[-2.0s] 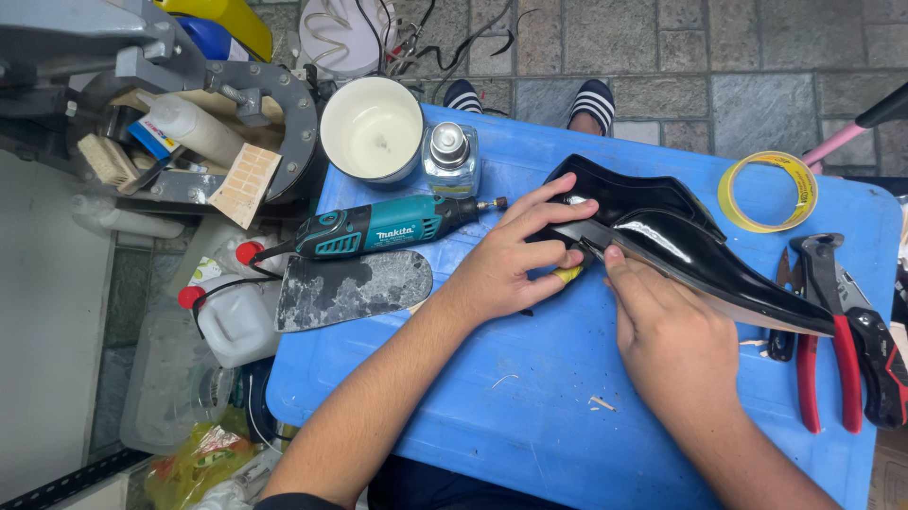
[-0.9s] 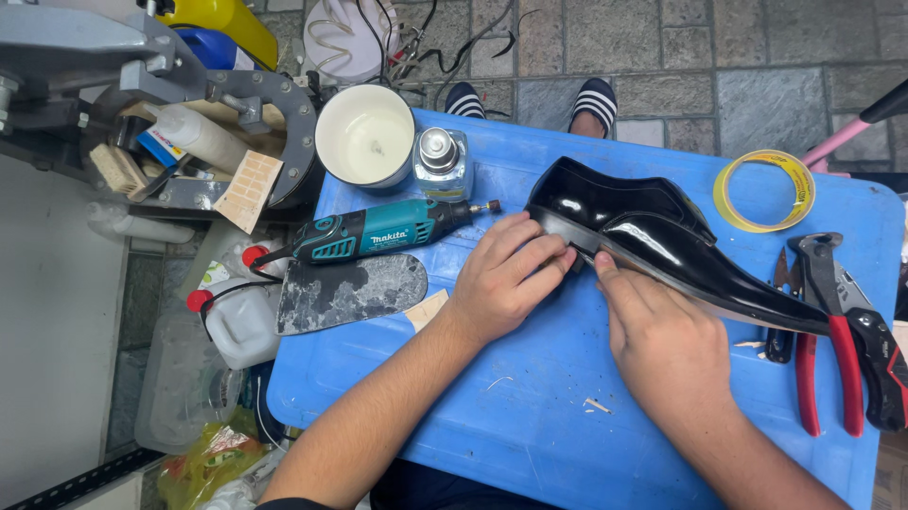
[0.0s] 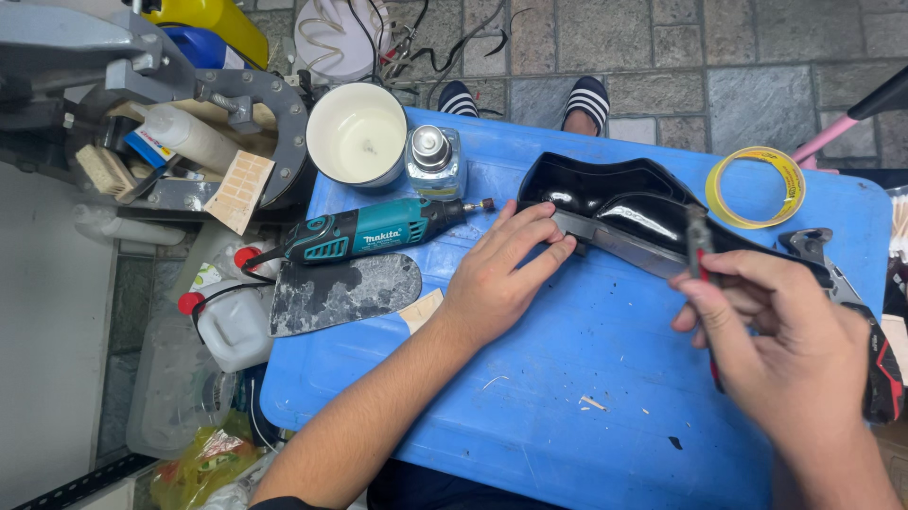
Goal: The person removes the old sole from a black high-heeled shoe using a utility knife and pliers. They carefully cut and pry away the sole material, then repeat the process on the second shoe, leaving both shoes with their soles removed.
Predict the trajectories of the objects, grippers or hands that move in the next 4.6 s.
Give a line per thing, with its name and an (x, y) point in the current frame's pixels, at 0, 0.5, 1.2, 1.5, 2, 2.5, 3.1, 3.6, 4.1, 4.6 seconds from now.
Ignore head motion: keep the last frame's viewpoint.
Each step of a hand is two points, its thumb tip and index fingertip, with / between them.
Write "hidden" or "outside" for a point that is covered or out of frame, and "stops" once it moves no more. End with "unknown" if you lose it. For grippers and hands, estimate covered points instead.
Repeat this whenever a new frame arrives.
black patent dress shoe: (653, 220) (650, 218) (641, 213) (645, 215) (633, 236) (629, 209) (632, 218) (626, 213) (616, 209) (608, 206)
grey and red snap-off utility knife: (701, 269) (709, 262) (707, 253) (710, 258) (705, 335) (647, 324) (673, 322) (652, 315) (623, 297) (609, 290)
left hand: (562, 262)/(572, 242) (551, 276)/(575, 224) (529, 289)/(563, 238) (523, 287)/(567, 240) (533, 255)/(559, 207) (568, 199)/(564, 234) (567, 253)/(585, 192) (533, 245)/(564, 210) (531, 257)/(555, 219) (530, 255)/(551, 221)
right hand: (694, 293)/(714, 263) (684, 257)/(708, 241) (671, 246)/(706, 221) (673, 249)/(705, 231) (662, 334)/(682, 268) (596, 320)/(597, 283) (632, 319)/(621, 277) (603, 299)/(616, 263) (590, 284)/(599, 255) (581, 282)/(588, 256)

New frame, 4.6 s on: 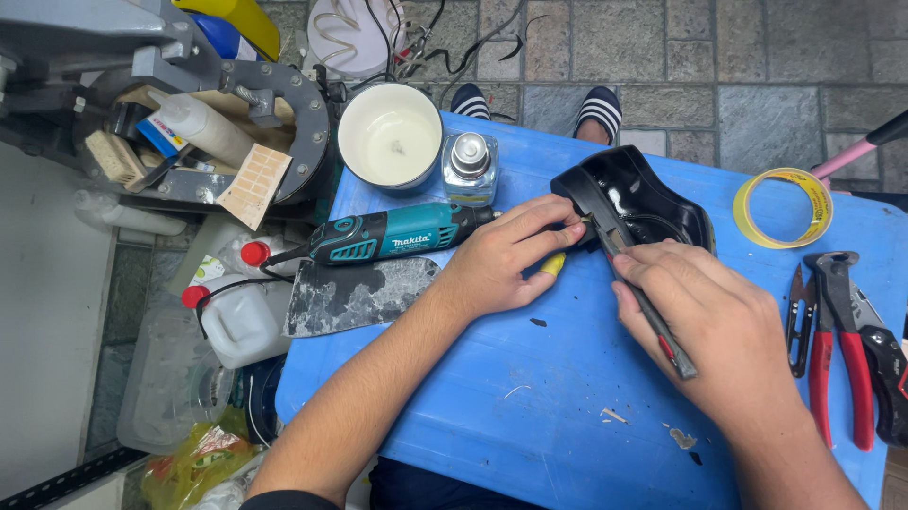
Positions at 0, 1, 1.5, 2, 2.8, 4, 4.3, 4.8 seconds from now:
black patent dress shoe: (645, 220) (643, 209) (642, 213) (668, 275) (655, 324) (613, 274) (603, 269) (625, 264)
grey and red snap-off utility knife: (645, 305) (628, 301) (644, 308) (778, 301) (760, 284) hidden hidden hidden
red-handled end-cutting pliers: (838, 344) (838, 344) (838, 344) (838, 344) (838, 344) (813, 333) (814, 354) (688, 419)
left hand: (556, 263)/(583, 230) (555, 266)/(578, 231) (579, 262)/(593, 227) (584, 196)/(607, 179) (593, 326)/(556, 257) (519, 232)/(517, 246) (519, 231)/(515, 246) (549, 242)/(529, 248)
right hand: (615, 294)/(626, 269) (610, 292)/(618, 269) (627, 296)/(634, 275) (754, 279)/(743, 269) (726, 290)/(694, 274) (771, 328)/(817, 327) (785, 339)/(823, 336) (674, 396)/(663, 387)

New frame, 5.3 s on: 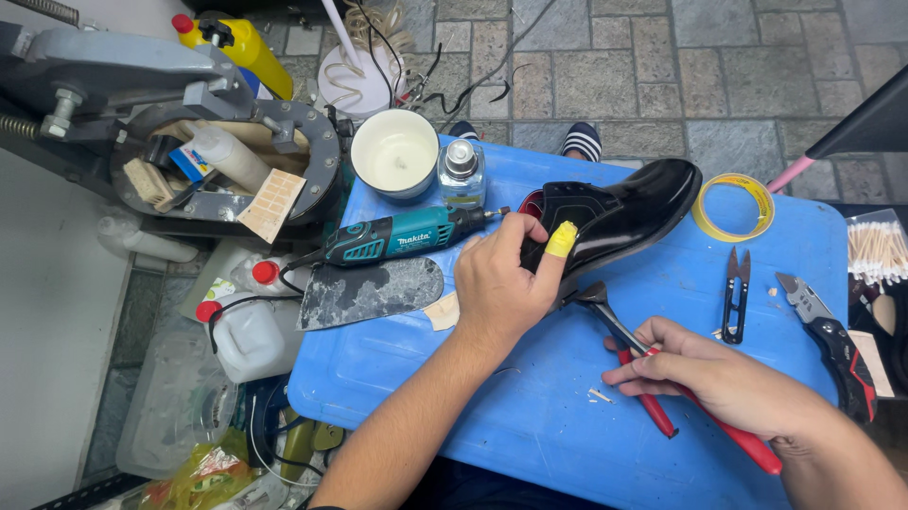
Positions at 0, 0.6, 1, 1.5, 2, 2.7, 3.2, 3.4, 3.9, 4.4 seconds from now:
black patent dress shoe: (603, 224) (608, 212) (608, 216) (606, 228) (612, 241) (615, 242) (620, 230) (622, 229) (617, 214) (608, 211)
red-handled end-cutting pliers: (655, 371) (620, 377) (618, 377) (601, 352) (599, 333) (614, 339) (614, 346) (625, 367) (608, 335) (631, 342)
left hand: (566, 238)/(538, 238) (566, 236)/(539, 233) (585, 296)/(544, 226) (540, 250)/(529, 213) (526, 223)/(523, 232) (548, 248)/(532, 226) (566, 260)/(549, 211) (575, 256)/(562, 212) (590, 248)/(577, 197) (576, 233)/(555, 193)
right hand: (635, 352)/(630, 365) (593, 360)/(596, 359) (583, 364)/(606, 358) (579, 359)/(570, 322) (590, 348)/(580, 309) (601, 360)/(583, 304) (621, 374)/(605, 297) (618, 379)/(602, 303) (622, 360)/(593, 287) (595, 357)/(598, 286)

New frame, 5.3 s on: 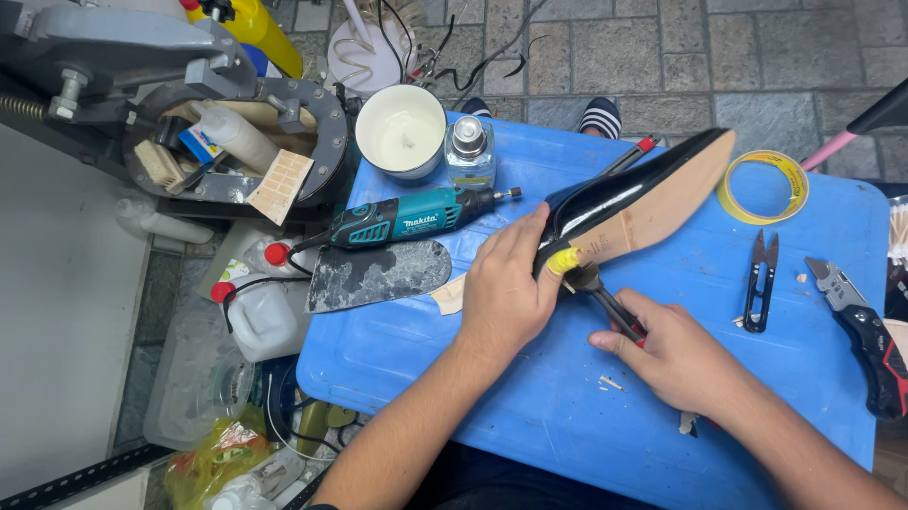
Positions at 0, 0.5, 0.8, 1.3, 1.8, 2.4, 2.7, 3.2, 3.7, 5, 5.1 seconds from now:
black patent dress shoe: (631, 205) (656, 234) (658, 236) (622, 197) (635, 210) (639, 255) (639, 256) (644, 255) (649, 246) (649, 254) (649, 254)
red-handled end-cutting pliers: (624, 323) (626, 313) (623, 314) (618, 307) (625, 301) (623, 312) (622, 318) (625, 321) (626, 381) (660, 354) (666, 351)
large black rubber heel piece: hidden hidden hidden hidden hidden hidden hidden hidden (538, 355) (557, 334) (560, 323)
left hand: (571, 250)/(542, 199) (558, 234)/(559, 216) (554, 238)/(559, 216) (597, 258)/(538, 192) (553, 215)/(545, 191) (561, 234)/(563, 216) (570, 229)/(566, 217) (568, 214)/(569, 209) (581, 184)/(560, 198) (580, 195)/(570, 201) (580, 194)/(569, 201)
right hand: (586, 340)/(624, 335) (600, 331)/(629, 308) (604, 334)/(630, 308) (602, 324)/(620, 307) (627, 332)/(622, 288) (633, 339)/(625, 293) (634, 347)/(630, 298) (643, 347)/(640, 301) (645, 386)/(634, 351) (670, 415)/(634, 336) (670, 414)/(640, 335)

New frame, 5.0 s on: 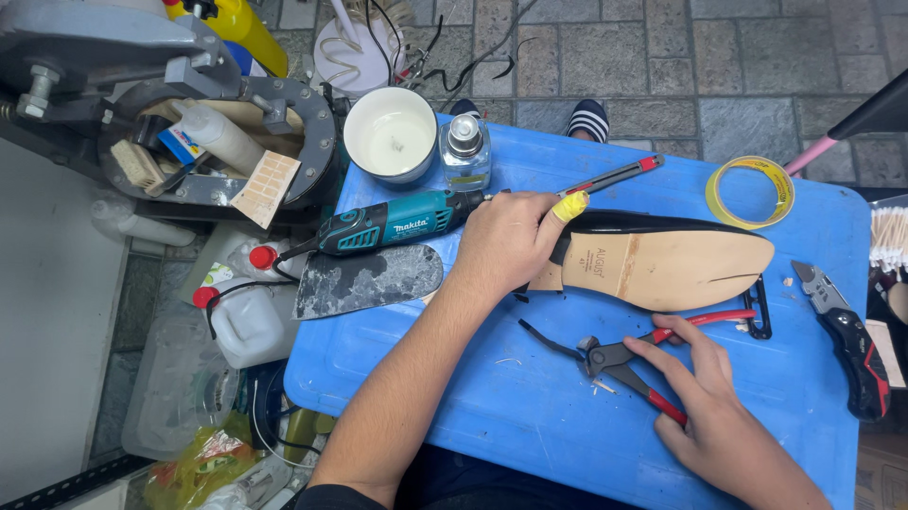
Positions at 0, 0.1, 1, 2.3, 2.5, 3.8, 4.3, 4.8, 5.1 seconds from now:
black patent dress shoe: (641, 262) (641, 263) (650, 248) (606, 262) (596, 269) (621, 174) (641, 186) stops
small black and tan heel scrap: hidden hidden hidden (583, 214) (612, 229) (724, 246) stops
left hand: (573, 203)/(563, 209) (573, 202)/(562, 209) (555, 182)/(548, 212) (563, 178)/(558, 190) (570, 208)/(548, 214) (479, 196)/(548, 203) (509, 213)/(558, 226) (509, 217)/(553, 225) (503, 203)/(538, 218)
right hand: (662, 421)/(626, 343) (662, 421)/(632, 341) (557, 259)/(559, 234) (604, 205)/(616, 202) (617, 244)/(640, 242) (678, 279)/(682, 263) (601, 304)/(614, 281) (611, 302)/(617, 277) (624, 298)/(630, 275)

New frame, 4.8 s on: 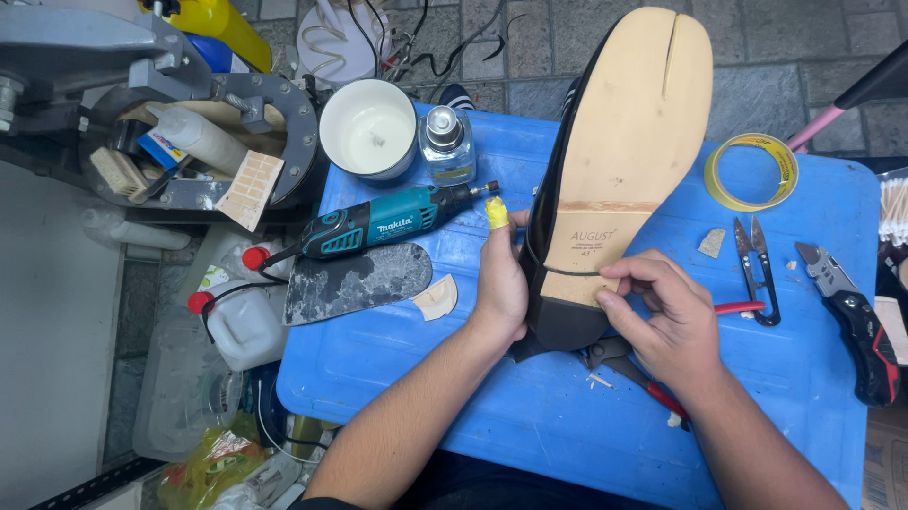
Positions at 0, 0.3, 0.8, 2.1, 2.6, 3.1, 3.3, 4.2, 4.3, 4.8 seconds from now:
black patent dress shoe: (617, 177) (618, 175) (636, 208) (579, 239) (579, 239) (604, 182) (646, 157) (718, 143) stops
black patent dress shoe: hidden hidden hidden hidden (902, 270) outside outside outside outside (606, 215)
red-handled end-cutting pliers: (653, 371) (653, 371) (642, 364) (648, 331) (632, 305) stops
large black rubber heel piece: (528, 350) (528, 350) (528, 350) (352, 324) hidden hidden hidden hidden hidden hidden
left hand: (493, 216)/(540, 220) (486, 202)/(523, 215) (527, 222)/(533, 225) (368, 336)/(359, 301) (348, 340)/(344, 304) (504, 224)/(478, 229) (548, 183)/(508, 199) (703, 201)/(704, 161) (737, 263)/(744, 177) (534, 245)/(562, 257)
right hand: (600, 299)/(605, 273) (613, 294)/(618, 271) (626, 404)/(619, 339) (649, 347)/(647, 312) (728, 275)/(732, 263) (882, 239)/outside (901, 236)/outside outside outside (889, 184)/outside

